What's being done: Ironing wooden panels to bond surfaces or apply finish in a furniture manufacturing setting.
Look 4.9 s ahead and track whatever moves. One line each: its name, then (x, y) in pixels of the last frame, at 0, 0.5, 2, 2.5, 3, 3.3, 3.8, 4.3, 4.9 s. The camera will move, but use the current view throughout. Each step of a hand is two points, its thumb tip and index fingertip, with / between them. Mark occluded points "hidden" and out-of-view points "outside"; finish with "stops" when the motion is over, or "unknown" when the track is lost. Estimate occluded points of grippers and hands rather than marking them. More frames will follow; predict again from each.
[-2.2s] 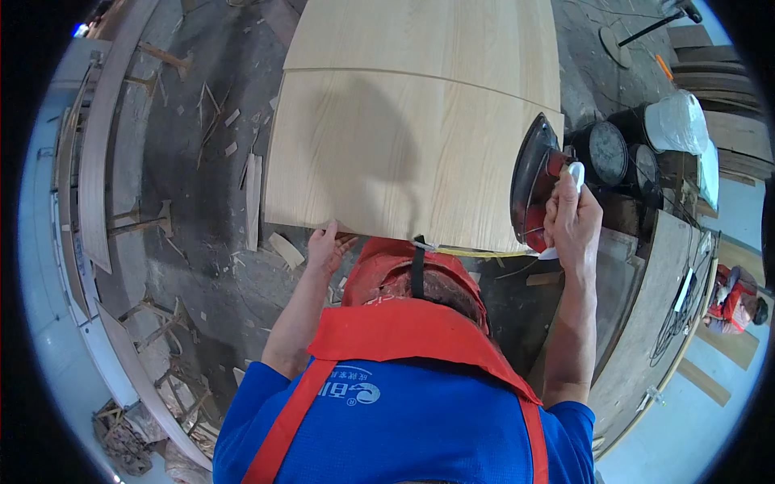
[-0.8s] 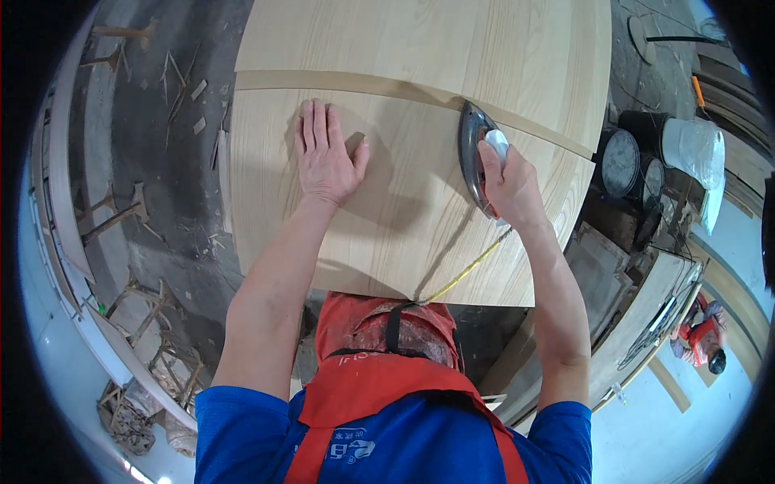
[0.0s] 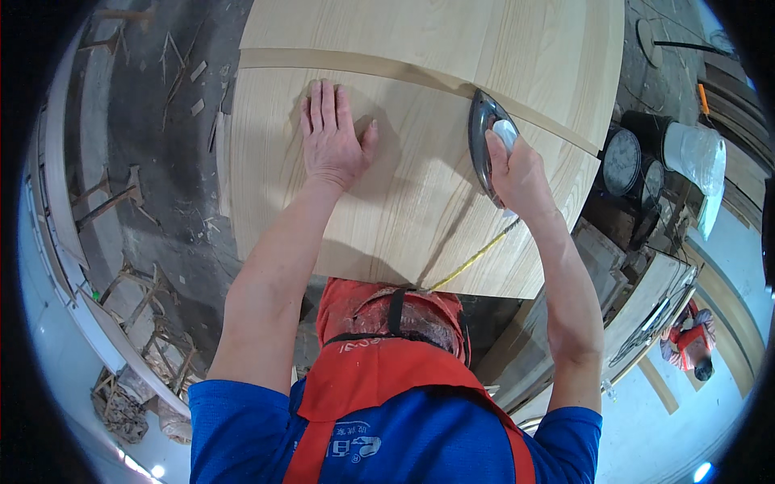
red and black electric iron: (492, 148) (490, 148) (489, 156) (490, 155) (491, 162) (493, 145) (486, 150) (506, 167) (534, 115)
yellow-wrapped iron power cord: (472, 259) (474, 259) (478, 268) (479, 266) (481, 271) (478, 253) (479, 260) (485, 269) (499, 245)
right hand: (489, 136)/(504, 157) (489, 131)/(502, 155) (486, 150)/(500, 170) (486, 150)/(500, 167) (488, 162)/(502, 177) (492, 145)/(505, 160) (483, 156)/(497, 168) (517, 154)/(518, 172) (556, 109)/(546, 134)

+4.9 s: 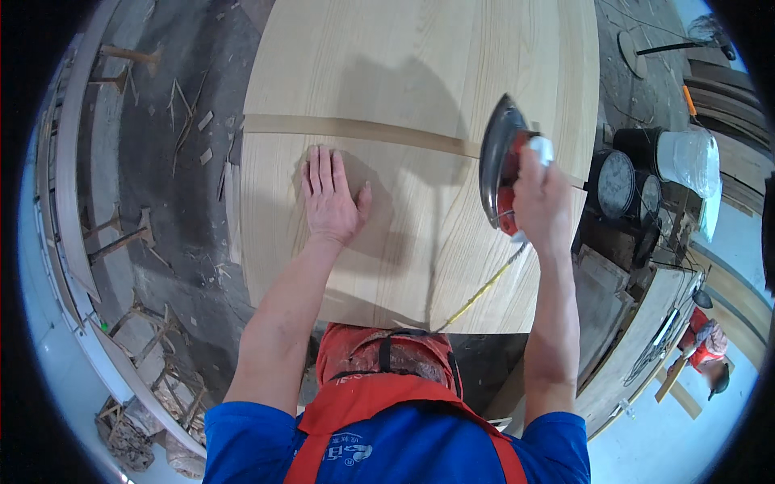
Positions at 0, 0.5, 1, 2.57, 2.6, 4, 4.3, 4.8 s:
red and black electric iron: (510, 163) (481, 159) (481, 158) (483, 164) (483, 165) (483, 172) (481, 172) (489, 149)
yellow-wrapped iron power cord: (484, 288) (475, 277) (478, 279) (485, 280) (485, 279) (484, 287) (486, 292) (475, 272)
right hand: (529, 155)/(524, 179) (481, 142)/(496, 166) (478, 145)/(496, 170) (477, 159)/(496, 176) (477, 160)/(496, 177) (475, 166)/(495, 187) (475, 165)/(492, 185) (489, 129)/(500, 152)

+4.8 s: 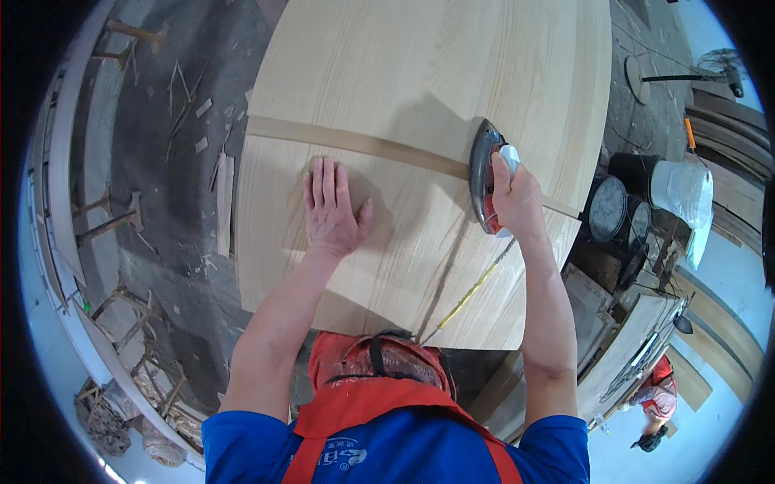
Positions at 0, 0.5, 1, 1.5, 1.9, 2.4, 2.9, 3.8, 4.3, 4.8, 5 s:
red and black electric iron: (492, 177) (491, 196) (555, 255) (549, 197) (507, 129) (507, 108) (512, 105) (512, 110) (506, 117) stops
yellow-wrapped iron power cord: (467, 295) (481, 316) (465, 335) (545, 364) (501, 244) (502, 231) (505, 228) (504, 234) (503, 242) stops
left hand: (366, 202)/(339, 165) (368, 208)/(343, 173) (445, 372)/(429, 371) (524, 426)/(491, 445) (473, 266)/(454, 263) (475, 250)/(460, 250) (474, 252)/(458, 251) (471, 255)/(460, 250) stops
right hand: (495, 157)/(502, 179) (507, 179)/(498, 207) (594, 269)/(563, 279) (561, 183)/(557, 203) (515, 104)/(521, 133) (511, 82)/(518, 114) (509, 78)/(526, 113) (510, 83)/(524, 123) (507, 92)/(521, 129) (502, 95)/(519, 131) (500, 96)/(519, 133)

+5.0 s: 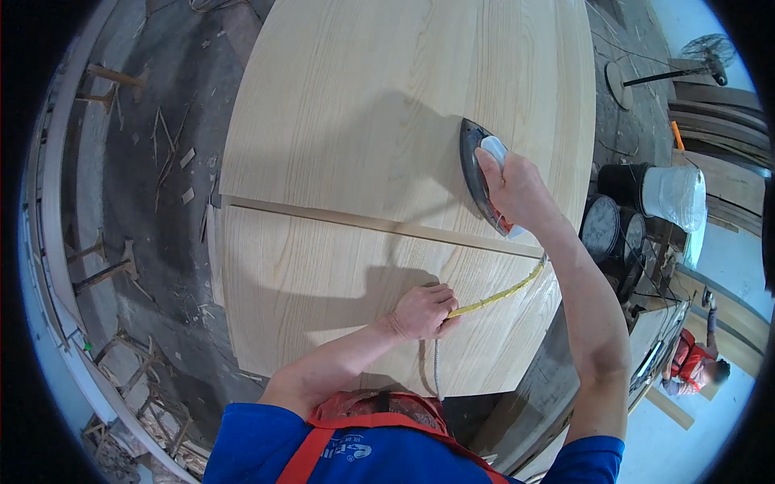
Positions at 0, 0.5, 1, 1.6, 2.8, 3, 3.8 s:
red and black electric iron: (486, 174) (485, 174) (487, 182) (483, 183) (478, 197) (476, 198) (477, 210)
yellow-wrapped iron power cord: (492, 299) (490, 296) (490, 299) (493, 301) (489, 306) (489, 301) (487, 320)
right hand: (479, 153)/(502, 188) (479, 148)/(501, 184) (483, 157)/(502, 192) (477, 161)/(498, 195) (473, 179)/(494, 210) (472, 176)/(492, 206) (474, 190)/(491, 217)

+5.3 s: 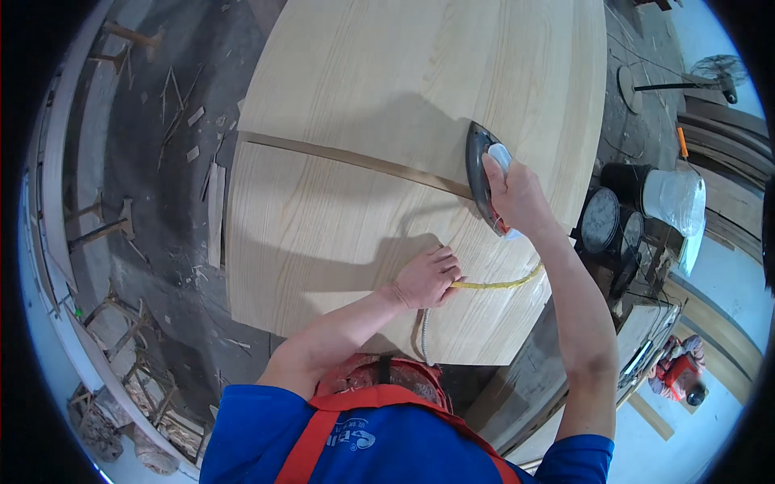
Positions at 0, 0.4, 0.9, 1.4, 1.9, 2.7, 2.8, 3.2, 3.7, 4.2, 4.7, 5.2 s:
red and black electric iron: (489, 175) (484, 177) (487, 184) (487, 188) (485, 188) (484, 189) (483, 188) (486, 193) (486, 196) (482, 196) (483, 204) (483, 210)
right hand: (487, 157)/(503, 189) (485, 157)/(497, 185) (489, 162)/(500, 189) (484, 167)/(500, 198) (486, 171)/(499, 198) (484, 175)/(497, 198) (484, 174)/(496, 198) (485, 176)/(498, 203) (483, 179)/(500, 206) (481, 184)/(495, 207) (483, 188)/(496, 214) (478, 202)/(493, 222)

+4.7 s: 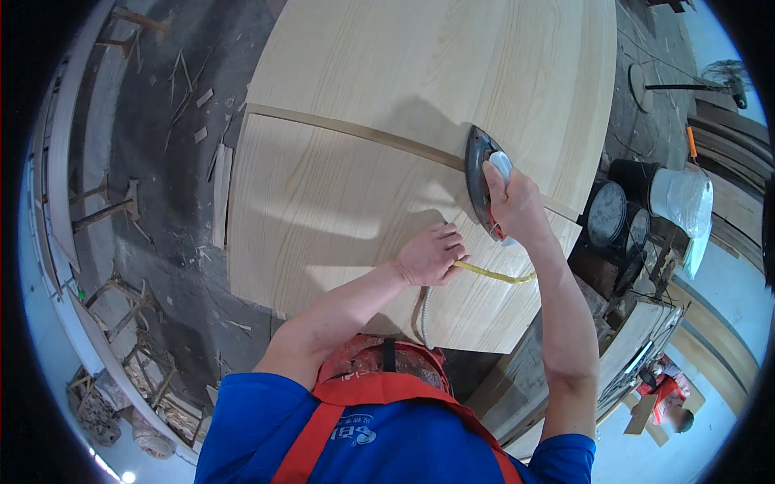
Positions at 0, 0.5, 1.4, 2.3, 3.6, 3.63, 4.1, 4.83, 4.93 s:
red and black electric iron: (488, 181) (488, 188) (496, 159) (491, 159) (494, 155) (495, 151) (488, 170) (493, 305) (502, 325)
yellow-wrapped iron power cord: (490, 275) (488, 278) (486, 270) (484, 268) (502, 297) (503, 296) (514, 316) (488, 397) (483, 406)
left hand: (462, 263)/(455, 258) (463, 264)/(454, 261) (441, 287)/(441, 278) (447, 287)/(439, 284) (472, 365)/(473, 358) (471, 362)/(472, 354) (462, 385)/(455, 387) (451, 401)/(445, 395) (450, 399)/(446, 392)
right hand: (488, 165)/(501, 193) (483, 179)/(498, 202) (490, 151)/(507, 172) (491, 141)/(507, 167) (491, 147)/(510, 163) (493, 141)/(512, 159) (490, 150)/(506, 178) (506, 301)/(501, 308) (517, 324)/(506, 333)

